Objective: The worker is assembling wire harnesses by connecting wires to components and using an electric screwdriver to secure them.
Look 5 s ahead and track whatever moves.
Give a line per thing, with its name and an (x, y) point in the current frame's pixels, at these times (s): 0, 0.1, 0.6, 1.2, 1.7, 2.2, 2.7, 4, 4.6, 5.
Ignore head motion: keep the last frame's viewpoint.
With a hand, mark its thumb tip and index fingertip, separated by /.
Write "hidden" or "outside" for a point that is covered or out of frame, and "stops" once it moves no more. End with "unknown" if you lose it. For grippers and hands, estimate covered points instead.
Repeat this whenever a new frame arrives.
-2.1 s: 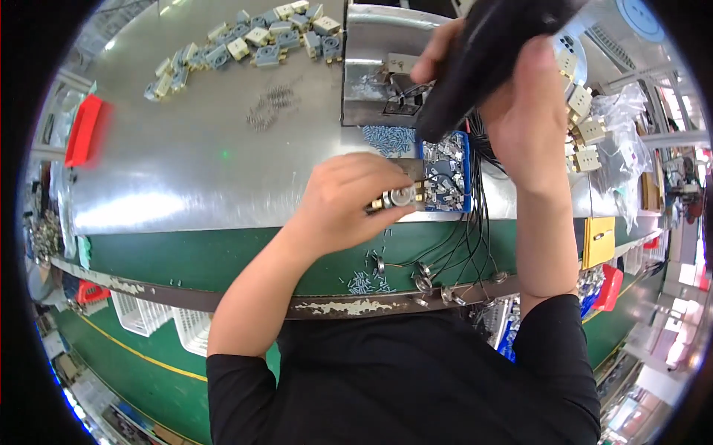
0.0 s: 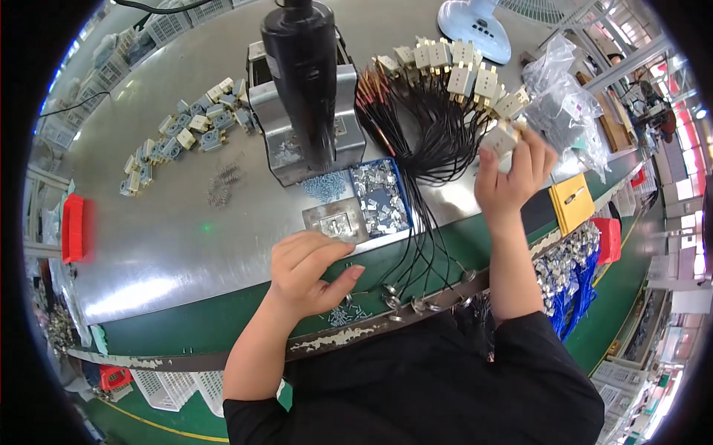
cream thermostat with metal capsule and wire: (499, 139) (478, 93) (494, 105) (484, 104) stops
round metal capsule with black wire: hidden hidden (393, 290) (393, 289) (390, 287) (351, 318) (270, 248) (310, 279) (310, 254) (289, 229)
left hand: (358, 264)/(348, 247) (364, 271)/(355, 257) (388, 300)/(385, 284) (385, 296)/(381, 281) (380, 291)/(374, 277) (386, 339)/(380, 315) (278, 254)/(269, 253) (308, 321)/(316, 264) (318, 255)/(301, 243) (278, 226)/(275, 225)
right hand: (487, 136)/(499, 126) (470, 105)/(491, 95) (482, 110)/(509, 101) (421, 247)/(437, 246) (444, 240)/(453, 240) (402, 221)/(420, 223) (319, 249)/(312, 242) (336, 274)/(339, 259) (327, 242)/(328, 232) (324, 245)/(299, 219)

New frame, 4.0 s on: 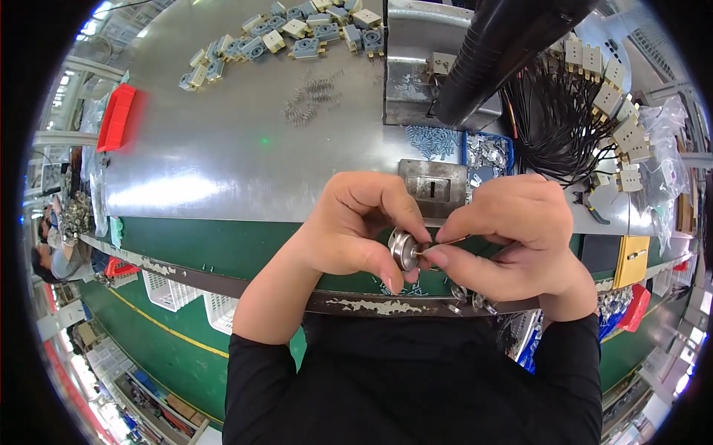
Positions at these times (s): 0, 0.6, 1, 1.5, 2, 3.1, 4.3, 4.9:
round metal capsule with black wire: (404, 249) (411, 217) (396, 177) (416, 232) (404, 176) (475, 204) (422, 222) (474, 215)
grey and cream thermostat body: hidden hidden hidden hidden hidden hidden (304, 127) (375, 168)
left hand: (387, 301)/(416, 232) (415, 219)/(403, 199) (375, 167)/(378, 165) (394, 209)/(439, 224) (408, 185)/(408, 170) (290, 78)/(294, 57) (302, 151)/(308, 106) (343, 114)/(369, 151)
right hand: (437, 253)/(450, 238) (437, 210)/(453, 202) (435, 214)/(420, 171) (459, 239)/(438, 215) (443, 202)/(417, 164) (488, 203)/(474, 172) (493, 196)/(494, 184) (495, 186)/(505, 182)

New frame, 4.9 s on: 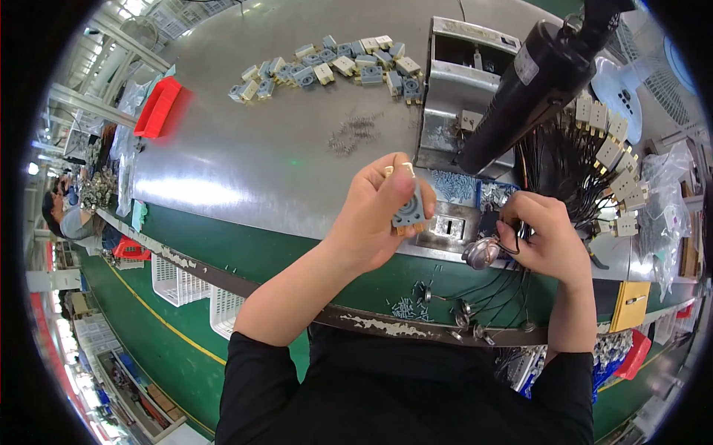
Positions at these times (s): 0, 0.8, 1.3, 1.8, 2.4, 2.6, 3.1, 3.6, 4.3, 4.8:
round metal capsule with black wire: (481, 253) (517, 282) (505, 275) (530, 262) (498, 273) (503, 263) (492, 285) (531, 215) (490, 177) (438, 226)
grey and cream thermostat body: (408, 204) (433, 204) (447, 225) (450, 228) (450, 228) (450, 228) (450, 228) (450, 228) (451, 226) (430, 226)
left hand: (389, 158)/(403, 190) (442, 217)/(442, 184) (456, 247)/(466, 228) (407, 126)/(402, 114) (408, 124)/(408, 115) (408, 124)/(408, 113) (402, 116)/(406, 104) (450, 233)/(456, 218) (445, 247)/(455, 215) (434, 241)/(445, 213)
right hand: (502, 229)/(511, 226) (511, 235)/(519, 231) (508, 234)/(514, 231) (508, 232)/(505, 221) (504, 247)/(494, 236) (511, 248)/(495, 236) (512, 265)/(496, 259) (546, 244)/(520, 240) (515, 210)/(505, 185) (468, 238)/(463, 224)

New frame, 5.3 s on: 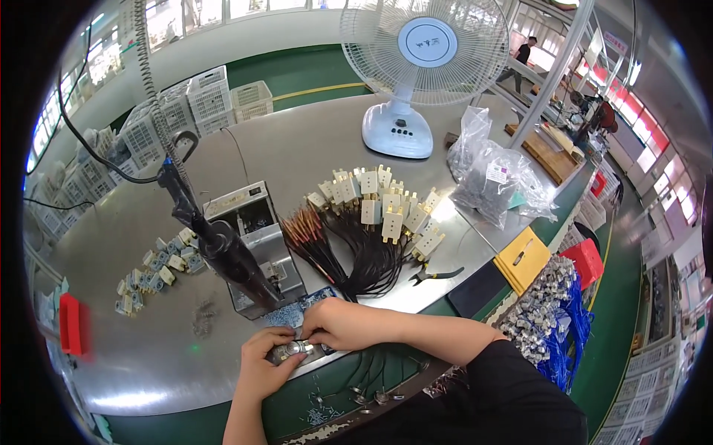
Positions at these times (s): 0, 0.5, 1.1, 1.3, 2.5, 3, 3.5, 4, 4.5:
black electric screwdriver: (236, 260) (236, 260) (236, 260) (236, 260) (236, 260) (236, 260) (264, 232) (270, 203) (268, 202)
right hand: (314, 343)/(306, 338) (316, 336)/(310, 332) (320, 332)/(312, 331) (322, 330)/(310, 329) (308, 332)/(295, 325) (310, 322)/(305, 317) (266, 229)/(224, 221) (309, 181)/(239, 172) (287, 187)/(241, 180)

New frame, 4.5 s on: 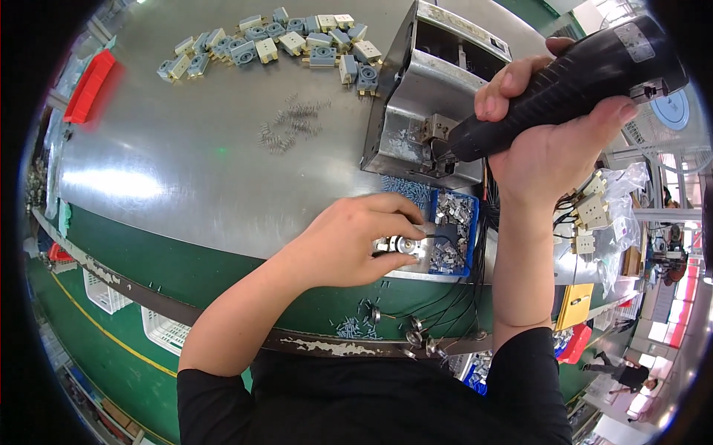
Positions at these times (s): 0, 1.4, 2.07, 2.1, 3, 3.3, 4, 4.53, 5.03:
black electric screwdriver: (568, 87) (543, 241) (580, 143) (579, 132) (553, 89) (577, 101) (571, 93) (533, 200) (510, 217)
right hand: (646, 129)/(541, 30) (604, 322)/(522, 160) (670, 213)/(573, 49) (670, 188)/(569, 43) (626, 123)/(525, 39) (662, 144)/(548, 32) (648, 142)/(538, 33) (652, 288)/(520, 63) (617, 311)/(496, 91)

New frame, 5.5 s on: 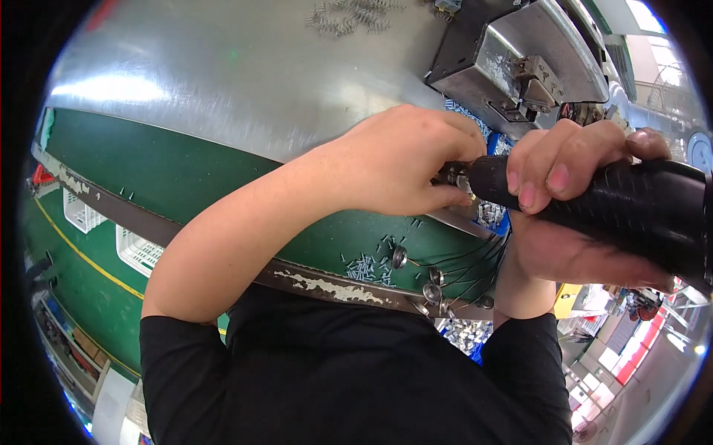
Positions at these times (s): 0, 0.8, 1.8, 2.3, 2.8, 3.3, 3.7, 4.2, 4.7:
black electric screwdriver: (602, 206) (642, 132) (624, 92) stops
round metal capsule with black wire: (461, 179) (464, 192) (467, 202) hidden hidden hidden hidden hidden hidden
grey and cream thermostat body: (450, 175) (467, 198) (464, 207) (667, 196) (658, 145) (658, 145) hidden hidden hidden
round metal capsule with black wire: (399, 257) (399, 257) (399, 257) (399, 257) (418, 249) (443, 237) (433, 231) (411, 208) (427, 200)
left hand: (461, 200)/(464, 169) (459, 206)/(478, 190) (455, 214)/(472, 194) (443, 253)/(446, 218) (411, 271)/(417, 262) (447, 267)/(461, 253) (446, 259)/(454, 244) (440, 232)/(436, 225) (447, 219)/(439, 211)
right hand: (669, 314)/(649, 95) (672, 183)/(650, 94) (465, 219)/(490, 198) (644, 177)/(641, 178) (626, 229)/(635, 233) (588, 286)/(591, 286) (566, 145)/(576, 130) (575, 169)/(589, 160) (557, 160)/(587, 137)

